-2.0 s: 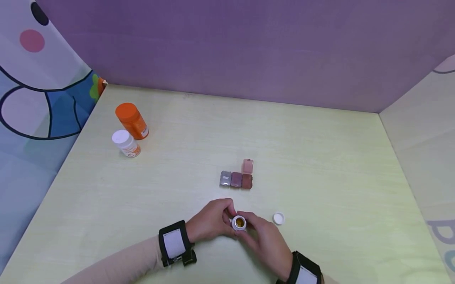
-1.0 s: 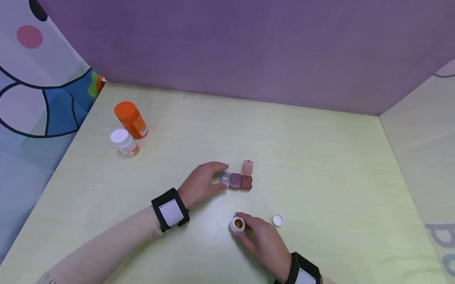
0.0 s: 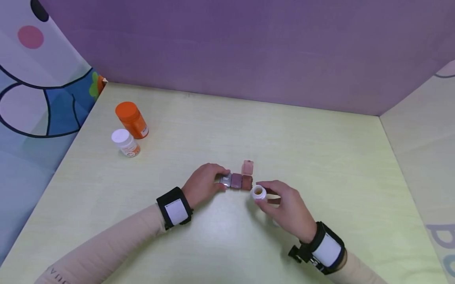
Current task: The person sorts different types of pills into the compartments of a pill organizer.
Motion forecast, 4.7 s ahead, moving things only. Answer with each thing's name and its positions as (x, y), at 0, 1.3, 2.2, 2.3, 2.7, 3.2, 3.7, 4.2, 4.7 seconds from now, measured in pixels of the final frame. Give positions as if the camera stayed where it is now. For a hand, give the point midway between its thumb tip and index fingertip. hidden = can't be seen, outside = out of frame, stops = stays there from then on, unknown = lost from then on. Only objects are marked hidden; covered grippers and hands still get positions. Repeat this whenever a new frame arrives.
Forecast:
small white pill bottle: (258, 193) (261, 182) (254, 181) (254, 181) (259, 182) (264, 188) (241, 220) stops
right hand: (251, 191) (251, 181) (246, 180) (246, 180) (250, 182) (257, 186) (235, 215) (236, 221) (237, 216)

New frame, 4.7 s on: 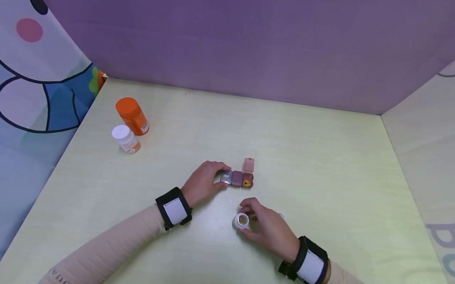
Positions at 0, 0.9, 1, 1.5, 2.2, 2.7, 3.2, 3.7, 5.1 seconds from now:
small white bottle cap: (281, 216) (281, 216) (281, 216) (281, 216) (281, 216) (279, 217) (267, 214) (255, 217) (243, 219)
left hand: (227, 176) (231, 210) (233, 215) (239, 218) stops
right hand: (237, 214) (238, 207) (238, 206) (237, 207) (258, 210) (273, 215) (260, 214) (251, 216) (237, 220)

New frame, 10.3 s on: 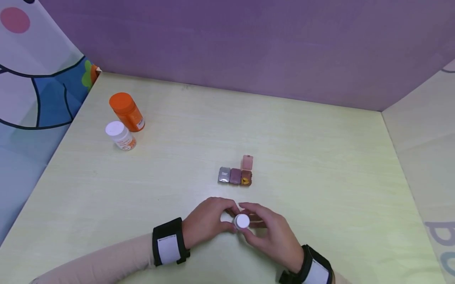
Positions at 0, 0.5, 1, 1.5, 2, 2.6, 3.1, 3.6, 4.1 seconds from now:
small white pill bottle: (240, 223) (240, 223) (241, 223) (246, 219) (259, 206) (287, 176) (302, 155) (308, 144) (309, 140)
small white bottle cap: (242, 221) (243, 220) (243, 221) (249, 217) (262, 203) (290, 172) (306, 150) (312, 139) (312, 136)
left hand: (237, 220) (237, 219) (237, 220) (233, 206) (222, 167) stops
right hand: (236, 217) (236, 218) (235, 219) (242, 214) (253, 203) (280, 174) (296, 153) (303, 141) (300, 132)

